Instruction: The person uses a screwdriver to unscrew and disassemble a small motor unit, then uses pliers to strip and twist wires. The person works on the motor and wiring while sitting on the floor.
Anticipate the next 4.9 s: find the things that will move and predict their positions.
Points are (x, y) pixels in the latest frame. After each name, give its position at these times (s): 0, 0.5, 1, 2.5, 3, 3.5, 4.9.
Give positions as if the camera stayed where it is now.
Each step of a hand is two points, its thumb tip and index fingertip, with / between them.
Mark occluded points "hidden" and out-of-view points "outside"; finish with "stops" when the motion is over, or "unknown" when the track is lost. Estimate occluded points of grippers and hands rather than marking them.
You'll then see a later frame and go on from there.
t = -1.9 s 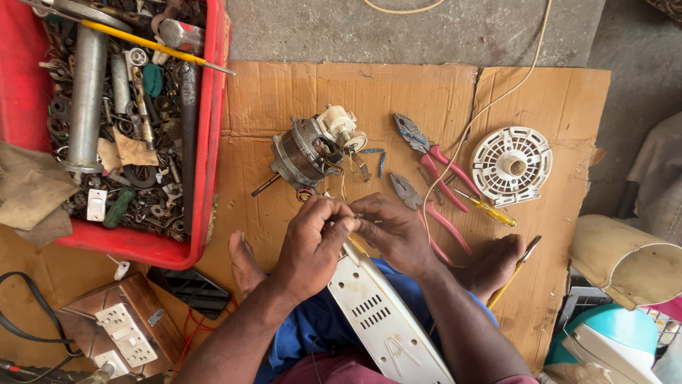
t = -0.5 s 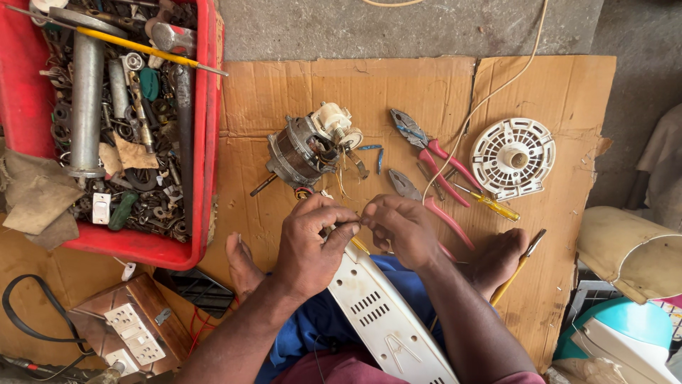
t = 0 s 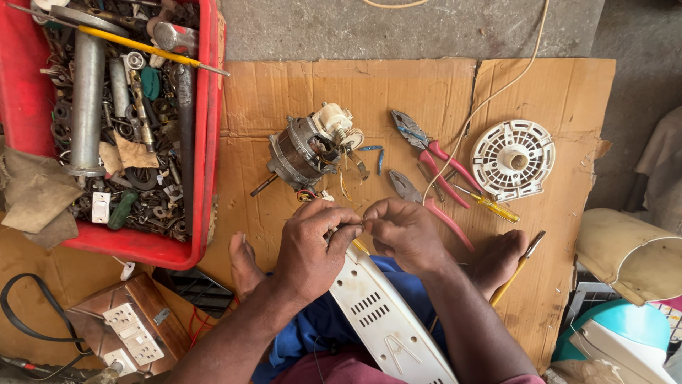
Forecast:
thin fan lead wires: (360, 223) (358, 230) (358, 231) (355, 223) (356, 246) stops
left hand: (359, 230)/(356, 222) (355, 231)/(352, 229) (353, 232)/(351, 229) (352, 228)/(350, 224) (351, 248)/(350, 244) (351, 255)/(350, 250) (354, 258)/(351, 253)
right hand: (371, 226)/(369, 223) (371, 225)/(367, 226) (375, 232)/(375, 219) (364, 232)/(360, 230) (365, 251)/(365, 249) (371, 255)/(378, 246) (370, 252)/(372, 244)

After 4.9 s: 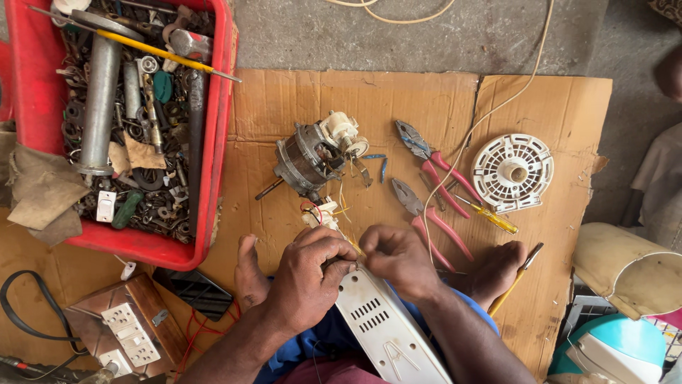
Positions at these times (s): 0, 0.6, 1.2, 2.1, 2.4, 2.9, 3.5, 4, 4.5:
thin fan lead wires: (359, 256) (357, 260) (348, 251) (352, 234) (351, 226) (345, 219) (325, 211) (315, 210) (331, 225)
left hand: (354, 264)/(352, 259) (352, 265)/(351, 258) (345, 256)/(340, 252) (349, 240)/(346, 239) (348, 232)/(345, 232) (342, 225)/(343, 223) (329, 220)/(333, 215) (312, 219)/(319, 216) (338, 230)/(326, 218)
right hand: (369, 259)/(372, 252) (371, 261)/(370, 252) (353, 255)/(351, 249) (355, 239)/(358, 239) (359, 223)/(362, 224) (353, 217)/(361, 220) (419, 168)/(418, 188) (362, 216)/(357, 204) (354, 208)/(353, 214)

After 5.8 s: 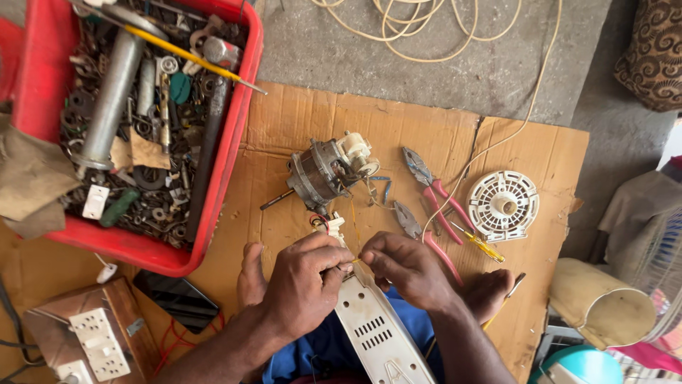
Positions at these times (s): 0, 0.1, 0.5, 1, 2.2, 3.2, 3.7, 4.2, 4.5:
thin fan lead wires: (356, 259) (360, 263) (370, 267) (374, 269) (378, 269) (377, 270) (378, 269) (379, 267) (374, 257)
left hand: (345, 264)/(350, 257) (350, 267)/(354, 261) (361, 270)/(364, 267) (359, 270)/(364, 265) (365, 269)/(368, 265) (363, 272)/(365, 268) (363, 272)/(367, 267) (363, 271)/(365, 266) (364, 265)/(365, 262)
right hand: (369, 258)/(366, 264) (374, 263)/(371, 267) (388, 279)/(385, 261) (392, 271)/(387, 268) (399, 272)/(404, 267) (398, 263)/(393, 267) (400, 261)/(395, 267) (405, 269)/(400, 255) (388, 265)/(385, 252)

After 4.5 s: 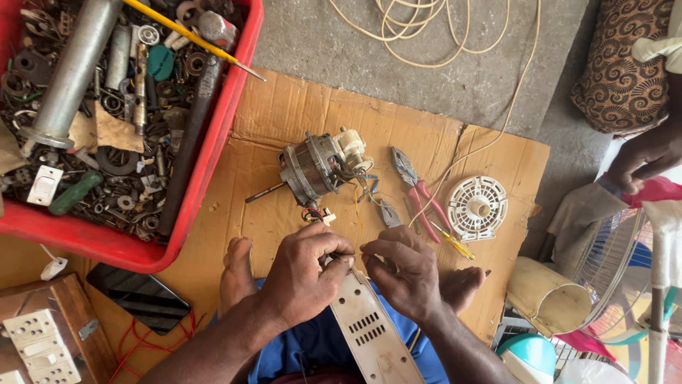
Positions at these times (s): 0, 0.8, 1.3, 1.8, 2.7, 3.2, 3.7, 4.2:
thin fan lead wires: (355, 254) (321, 230) (332, 234) (335, 236) (336, 228) (334, 233) (292, 216) hidden
left hand: (346, 261)/(347, 259) (320, 238)/(323, 243) (328, 240)/(326, 245) (331, 238)/(324, 242) (334, 234)/(334, 236) (331, 239)/(328, 241) (272, 203)/(276, 205) (275, 197)/(260, 177)
right hand: (367, 261)/(366, 249) (394, 245)/(394, 238) (343, 239)/(342, 230) (369, 229)/(369, 227) (344, 238)/(342, 224) (351, 235)/(357, 236) (409, 238)/(405, 230) (458, 241)/(457, 238)

